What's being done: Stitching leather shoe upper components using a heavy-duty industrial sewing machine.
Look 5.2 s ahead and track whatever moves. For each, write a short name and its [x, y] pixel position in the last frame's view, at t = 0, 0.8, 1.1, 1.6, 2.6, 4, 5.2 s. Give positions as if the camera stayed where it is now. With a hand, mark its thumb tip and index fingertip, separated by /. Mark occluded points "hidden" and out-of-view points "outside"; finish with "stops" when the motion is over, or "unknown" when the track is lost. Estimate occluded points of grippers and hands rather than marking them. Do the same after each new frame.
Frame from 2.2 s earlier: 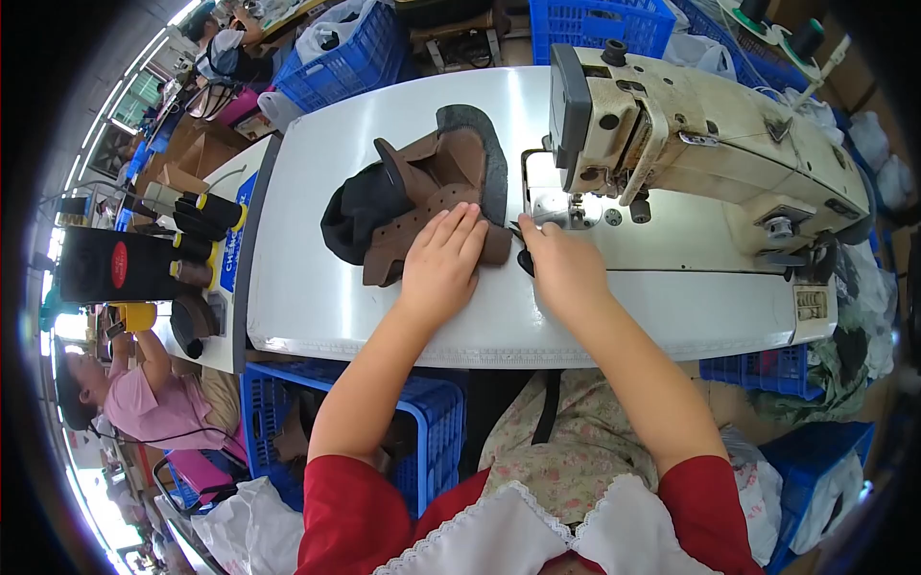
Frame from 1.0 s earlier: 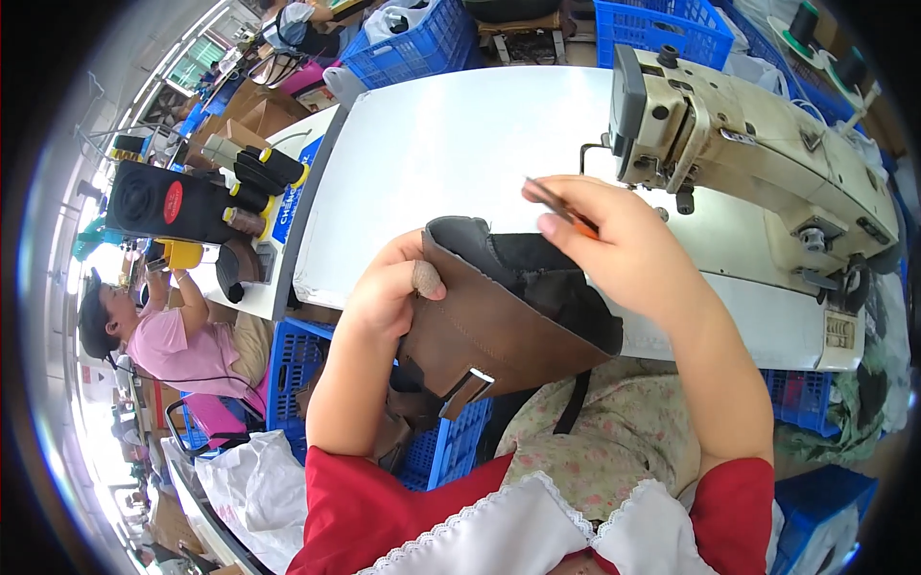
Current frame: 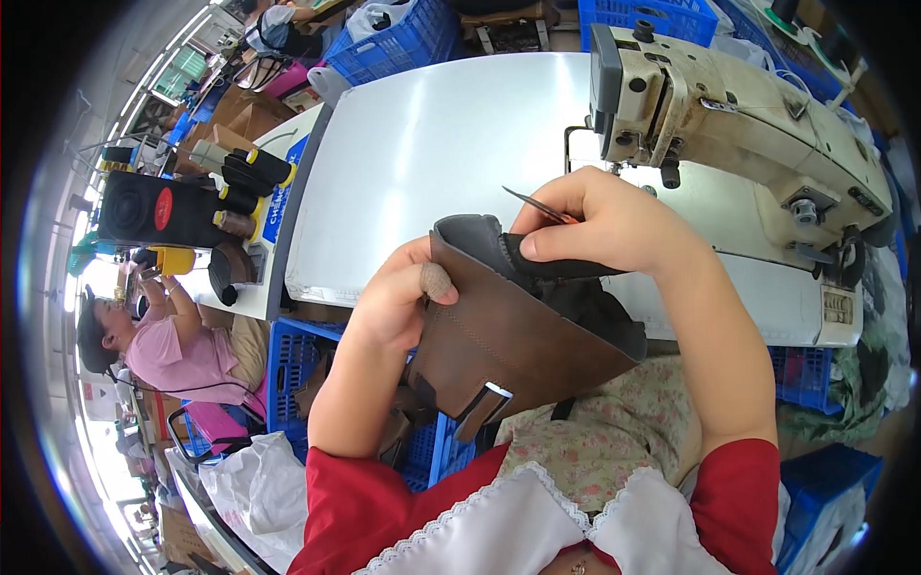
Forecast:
brown leather boot upper with black lining: [515, 328] [518, 318] [525, 328] [525, 324] [520, 320] [540, 352] [493, 324]
orange-handled thread snips: [551, 213] [533, 220] [541, 224] [527, 235] [618, 177] [605, 261] [716, 286]
left hand: [443, 297]/[480, 262] [442, 300]/[474, 254] [450, 305]/[490, 248] [459, 305]/[497, 238] [438, 297]/[477, 240] [470, 324]/[523, 269] [386, 308]/[392, 257]
right hand: [527, 250]/[526, 242] [524, 242]/[533, 229] [535, 260]/[531, 252] [538, 252]/[561, 246] [576, 188]/[573, 190] [581, 316]/[555, 287] [680, 300]/[675, 276]

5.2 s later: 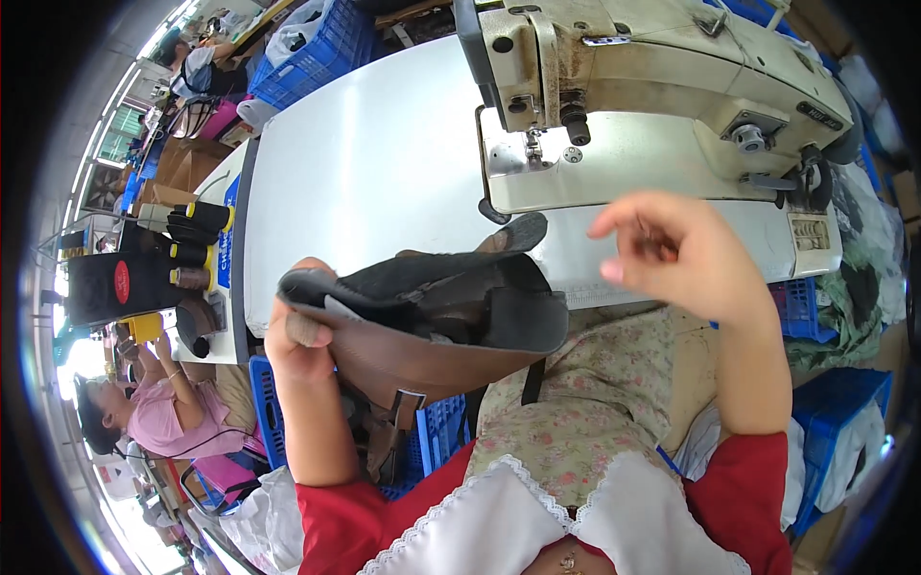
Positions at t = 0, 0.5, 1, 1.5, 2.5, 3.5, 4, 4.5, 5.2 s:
brown leather boot upper with black lining: [424, 328] [430, 331] [434, 333] [428, 342] [420, 352] [499, 391] [504, 385] [478, 395] [318, 450]
orange-handled thread snips: [651, 241] [603, 295] [578, 316] [579, 308] [585, 299] [567, 287] [578, 263] [545, 269] [572, 246]
left hand: [316, 336]/[314, 284] [324, 357]/[314, 306] [321, 365]/[319, 313] [289, 366]/[286, 324] [283, 375]/[282, 342] [504, 325]/[502, 300] [512, 318]/[515, 304] [491, 331]/[485, 305] [287, 439]/[285, 439]
right hand: [609, 266]/[600, 240] [625, 316]/[605, 281] [613, 332]/[591, 303] [617, 337]/[598, 291] [601, 326]/[600, 291] [538, 332]/[548, 310] [542, 314]/[551, 300] [507, 317]/[509, 295] [538, 263]/[531, 265]

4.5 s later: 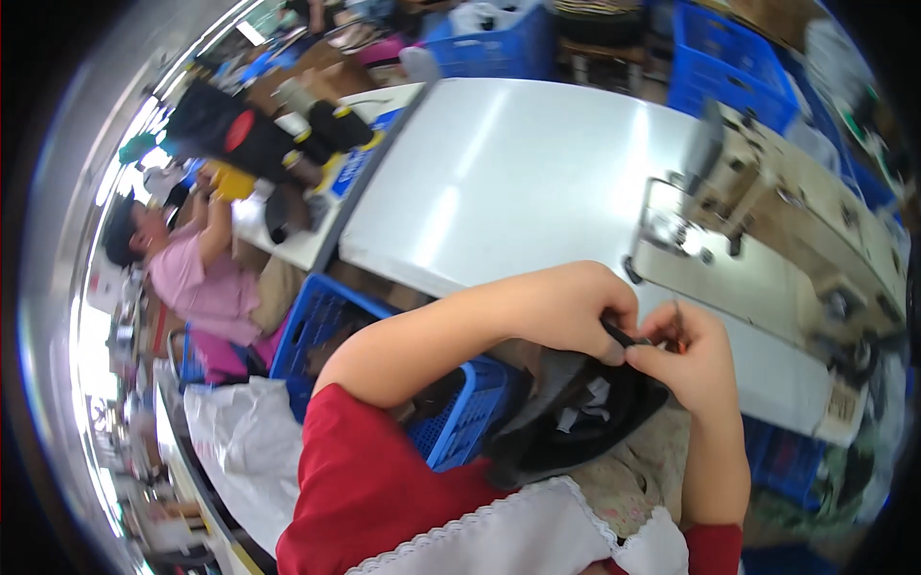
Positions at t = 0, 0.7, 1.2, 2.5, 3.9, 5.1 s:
brown leather boot upper with black lining: [573, 407] [338, 384] hidden hidden hidden hidden
orange-handled thread snips: [676, 332] [658, 326] hidden hidden hidden [843, 404]
brown leather boot upper with black lining and white label: hidden hidden hidden [501, 560] [527, 552] [715, 413]
left hand: [617, 359]/[617, 337] [315, 358]/[311, 358] [388, 345]/[385, 345] [625, 268]/[689, 248] [625, 301]/[671, 283] [642, 453]/[697, 340]
right hand: [631, 354]/[638, 339] [659, 326]/[650, 324] [807, 382]/[813, 371] [486, 552]/[486, 560] [517, 561]/[522, 569] [652, 488]/[662, 453]

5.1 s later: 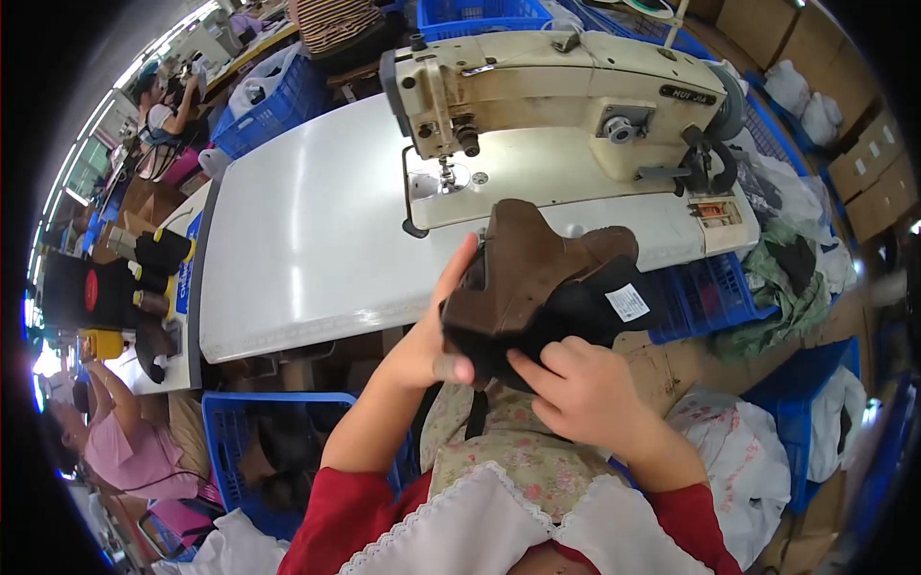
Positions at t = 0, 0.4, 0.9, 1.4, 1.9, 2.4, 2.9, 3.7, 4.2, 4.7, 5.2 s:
brown leather boot upper with black lining and white label: [540, 287] [505, 292] [510, 323] [544, 349] [527, 336] [537, 371] [539, 357] [531, 375] [502, 327] [464, 316] [485, 309]
left hand: [466, 358]/[483, 243] [414, 284]/[421, 251] [433, 289]/[449, 268] [480, 282]/[502, 277] [466, 277]/[483, 268] [497, 298]/[513, 294] [496, 293]/[512, 282] [498, 316]/[514, 310] [434, 269]/[447, 262] [414, 256]/[427, 260] [436, 249]/[448, 247]
right hand: [544, 393]/[520, 355] [655, 376]/[656, 348] [581, 349]/[569, 320] [532, 361]/[513, 326] [538, 369]/[521, 349] unknown

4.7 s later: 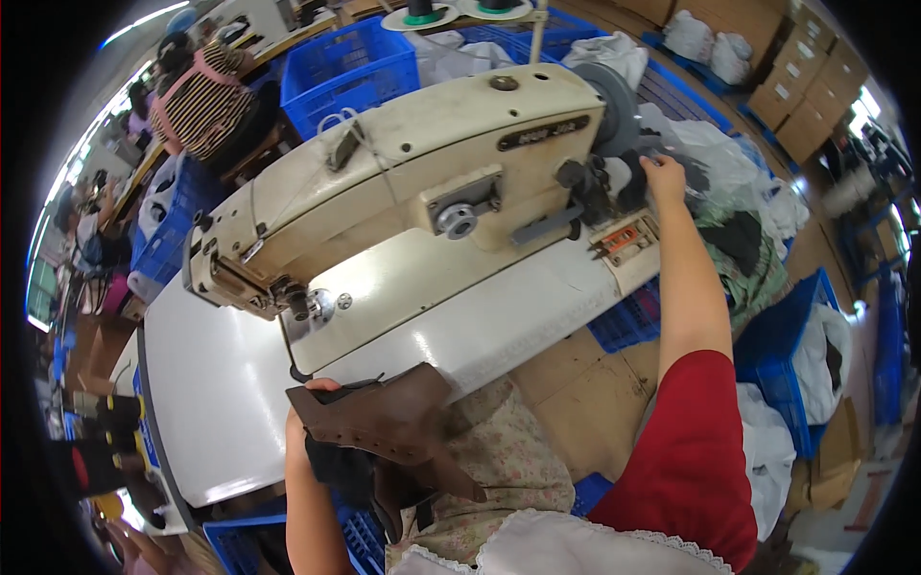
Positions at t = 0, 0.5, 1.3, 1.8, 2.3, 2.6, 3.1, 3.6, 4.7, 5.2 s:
brown leather boot upper with black lining and white label: [381, 428] [389, 432] [387, 428] [371, 421] [379, 426] [371, 413] [360, 428] [349, 431] [322, 438] [326, 409]
black curved strip: hidden hidden [690, 139] [695, 241] [552, 323] [552, 317] [560, 464] [422, 386] [407, 370] [407, 435]
left hand: [315, 387]/[330, 385] [324, 389]/[337, 379] [313, 381]/[331, 379] [310, 383]/[322, 377] [305, 410]/[316, 390] [285, 401]/[304, 385] [286, 410]/[296, 392] [278, 426]/[290, 400] [304, 385]/[312, 371] [312, 359]/[312, 354]
right hand: [641, 156]/[656, 157] [643, 152]/[654, 154] [687, 154]/[690, 157] [698, 293]/[698, 271] [575, 380]/[562, 344] [566, 378]/[551, 341] [594, 405]/[571, 412] [429, 428]/[434, 417] [401, 401]/[404, 392] [371, 373]/[360, 350]

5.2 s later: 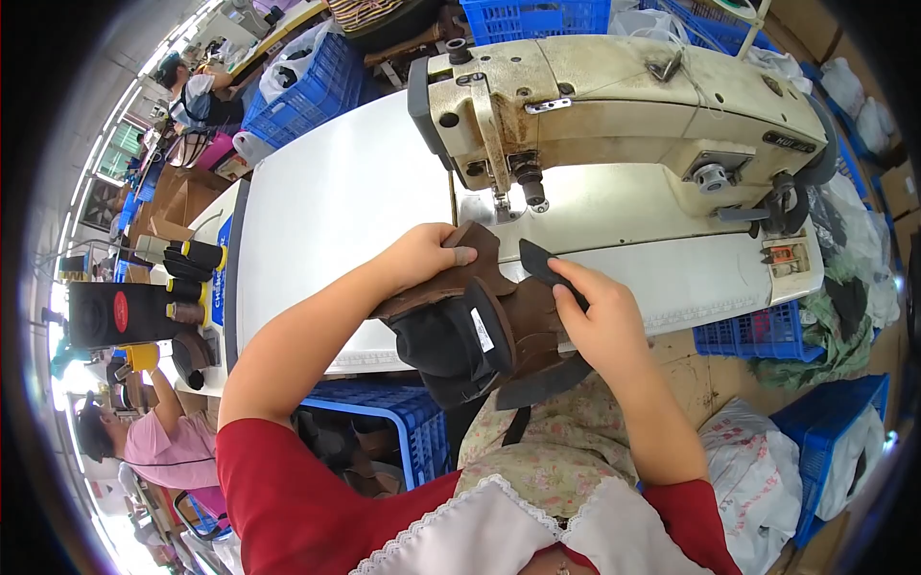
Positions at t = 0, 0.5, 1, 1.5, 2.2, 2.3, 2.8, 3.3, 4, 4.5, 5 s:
brown leather boot upper with black lining and white label: [463, 313] [464, 301] [466, 308] [460, 308] [374, 394] [370, 398] [455, 304] [455, 308] [465, 302] stops
black curved strip: [573, 367] [569, 355] [566, 373] [606, 331] [493, 326] [479, 339] [608, 323] [560, 364] [574, 338] [571, 342] [580, 328]
left hand: [472, 257]/[467, 252] [461, 237]/[478, 255] [471, 256]/[482, 252] [474, 264]/[476, 263] [380, 349]/[387, 339] [369, 351]/[377, 340] [463, 261]/[467, 252] [465, 261]/[465, 253] [470, 250]/[454, 246] [465, 256]/[440, 251] [466, 254]/[441, 249]
right hand: [559, 291]/[554, 264] [576, 287]/[575, 258] [565, 301]/[561, 271] [567, 254]/[553, 245] [479, 258]/[472, 244] [458, 275]/[450, 261] [577, 258]/[567, 233] [540, 280]/[549, 276] [531, 245]/[540, 243] [537, 251]/[541, 252] [527, 251]/[532, 242]

